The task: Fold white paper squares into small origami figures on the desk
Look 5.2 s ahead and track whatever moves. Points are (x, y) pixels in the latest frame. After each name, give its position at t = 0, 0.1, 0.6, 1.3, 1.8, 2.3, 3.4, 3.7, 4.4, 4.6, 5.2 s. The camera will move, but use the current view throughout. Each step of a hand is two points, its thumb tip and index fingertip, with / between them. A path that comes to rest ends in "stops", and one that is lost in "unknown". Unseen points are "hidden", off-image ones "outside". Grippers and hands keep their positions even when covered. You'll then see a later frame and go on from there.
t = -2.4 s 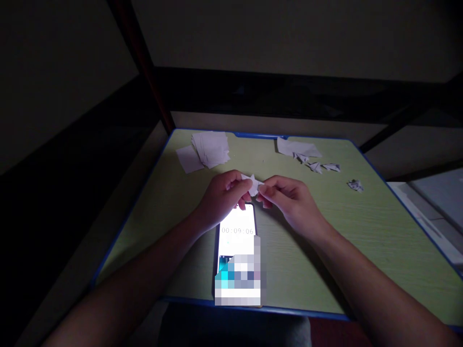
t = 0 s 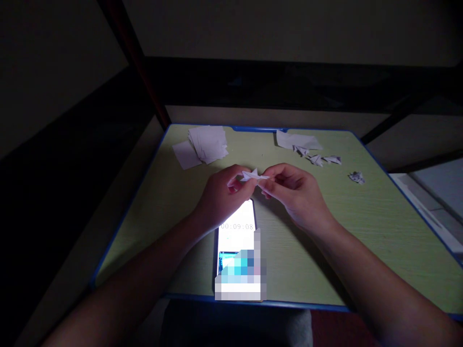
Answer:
left hand: (254, 184)/(253, 183) (254, 184)/(253, 183) (253, 177)/(254, 183) (254, 186)/(253, 191) (255, 184)/(255, 188) (254, 184)/(249, 191) (253, 191)/(249, 197) (255, 192)/(251, 194) (250, 183)/(251, 186) stops

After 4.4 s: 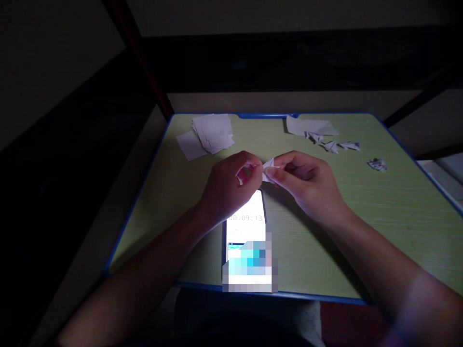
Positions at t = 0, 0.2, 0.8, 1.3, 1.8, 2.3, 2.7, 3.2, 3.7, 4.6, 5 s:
small white origami figure: (268, 170) (268, 171) (269, 172) (268, 173) (270, 166) (265, 165) (270, 163) (268, 163) (269, 164) (295, 152) (293, 167)
left hand: (258, 172)/(260, 175) (259, 174)/(261, 176) (262, 171)/(262, 174) (260, 174)/(262, 177) (267, 173)/(265, 170) (262, 168)/(259, 171) (265, 172)/(263, 175) (261, 170)/(259, 177) (262, 170)/(258, 182) (248, 159)/(251, 156) (245, 156)/(248, 158)
right hand: (264, 176)/(270, 173) (264, 175)/(272, 175) (265, 174)/(272, 175) (265, 176)/(272, 178) (267, 172)/(275, 170) (267, 171)/(270, 175) (265, 170)/(272, 176) (260, 176)/(271, 180) (261, 176)/(273, 182) (301, 161)/(301, 169) (329, 184)/(317, 173)

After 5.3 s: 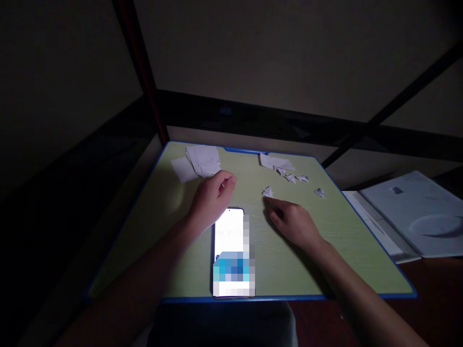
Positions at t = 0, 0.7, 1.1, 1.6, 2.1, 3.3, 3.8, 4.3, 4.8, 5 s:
small white origami figure: (268, 192) (268, 192) (268, 192) (267, 188) (317, 179) (308, 190) stops
narrow white paper strip: hidden hidden hidden hidden hidden hidden hidden hidden (248, 157) (249, 168)
left hand: (232, 181)/(234, 185) (236, 184)/(237, 190) (230, 181)/(231, 188) (229, 182)/(230, 189) (229, 179)/(230, 187) (197, 167)/(198, 158) (201, 164)/(199, 166) (196, 155)/(197, 155) (228, 158)/(226, 155) (231, 171)/(229, 167)
right hand: (271, 211)/(264, 199) (272, 208)/(268, 199) (271, 203)/(273, 196) (265, 193)/(269, 190) (312, 186)/(316, 180) unknown

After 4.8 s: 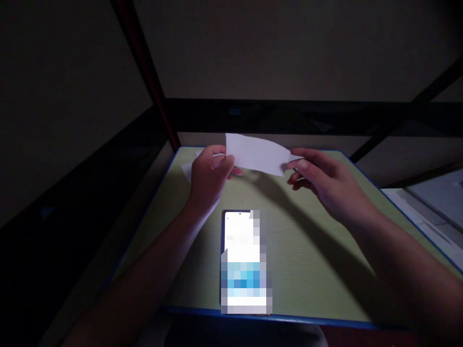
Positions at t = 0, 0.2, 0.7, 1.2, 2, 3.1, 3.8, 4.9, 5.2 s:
narrow white paper strip: (257, 155) (259, 167) (253, 186) (253, 187) (253, 186) (256, 196) (257, 209) (261, 195) (270, 183)
left hand: (235, 157)/(232, 155) (239, 171)/(237, 167) (238, 180)/(238, 168) (237, 182)/(238, 175) (234, 181)/(236, 180) (251, 189)/(247, 191) (260, 196)/(259, 201) (251, 188)/(250, 186) (200, 168)/(200, 165)
right hand: (299, 162)/(292, 155) (271, 168)/(276, 176) (264, 188)/(265, 180) (267, 188)/(268, 184) (272, 186)/(271, 189) (264, 194)/(265, 195) (266, 198)/(269, 197) (274, 188)/(281, 184) (283, 176)/(291, 165)

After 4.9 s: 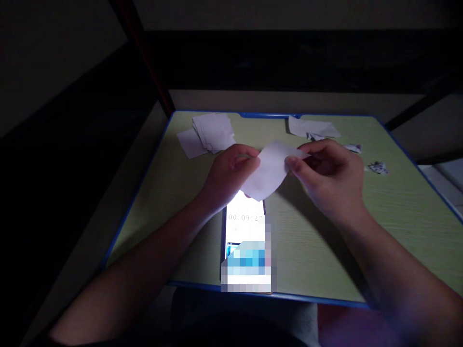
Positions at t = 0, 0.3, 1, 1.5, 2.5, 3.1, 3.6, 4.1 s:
narrow white paper strip: (270, 170) (282, 155) (266, 131) stops
creased white paper sheet: (313, 127) (313, 127) (313, 127) (303, 118) (278, 159) (284, 154) (272, 151) (281, 165)
left hand: (259, 161)/(257, 159) (197, 137)/(197, 133) (200, 151)/(192, 135) (220, 150)/(219, 137) (265, 149)/(258, 162) (259, 158)/(252, 169) (258, 155)/(244, 166) (249, 137)/(260, 159)
right hand: (288, 161)/(297, 157) (299, 147)/(312, 132) (306, 109)/(308, 93) (293, 135)/(300, 126) (288, 139)/(295, 134) (288, 147)/(291, 153) (281, 153)/(287, 162) (295, 154)/(294, 148)

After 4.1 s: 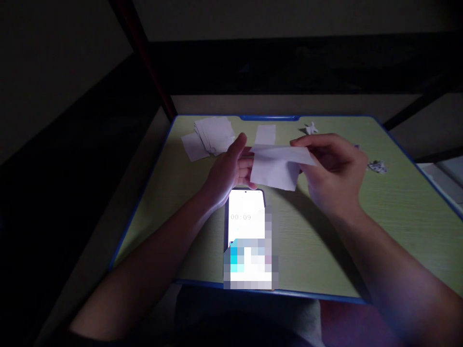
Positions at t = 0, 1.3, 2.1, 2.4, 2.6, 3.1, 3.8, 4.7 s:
creased white paper sheet: (278, 166) (270, 166) (271, 160) (268, 152) (268, 153) (269, 152) (269, 153) (264, 146)
left hand: (249, 139)/(260, 160) (264, 163)/(261, 167) (261, 158)/(251, 172) (256, 156)/(252, 167) (256, 159)/(254, 169) (259, 161)/(257, 169) (258, 158)/(255, 167) (255, 152)/(250, 160)
right hand: (293, 155)/(292, 149) (276, 159)/(278, 161) (278, 156)/(277, 167) (275, 158)/(278, 176) (276, 156)/(280, 176) (274, 158)/(276, 171) (269, 163)/(277, 179) (272, 162)/(280, 174)

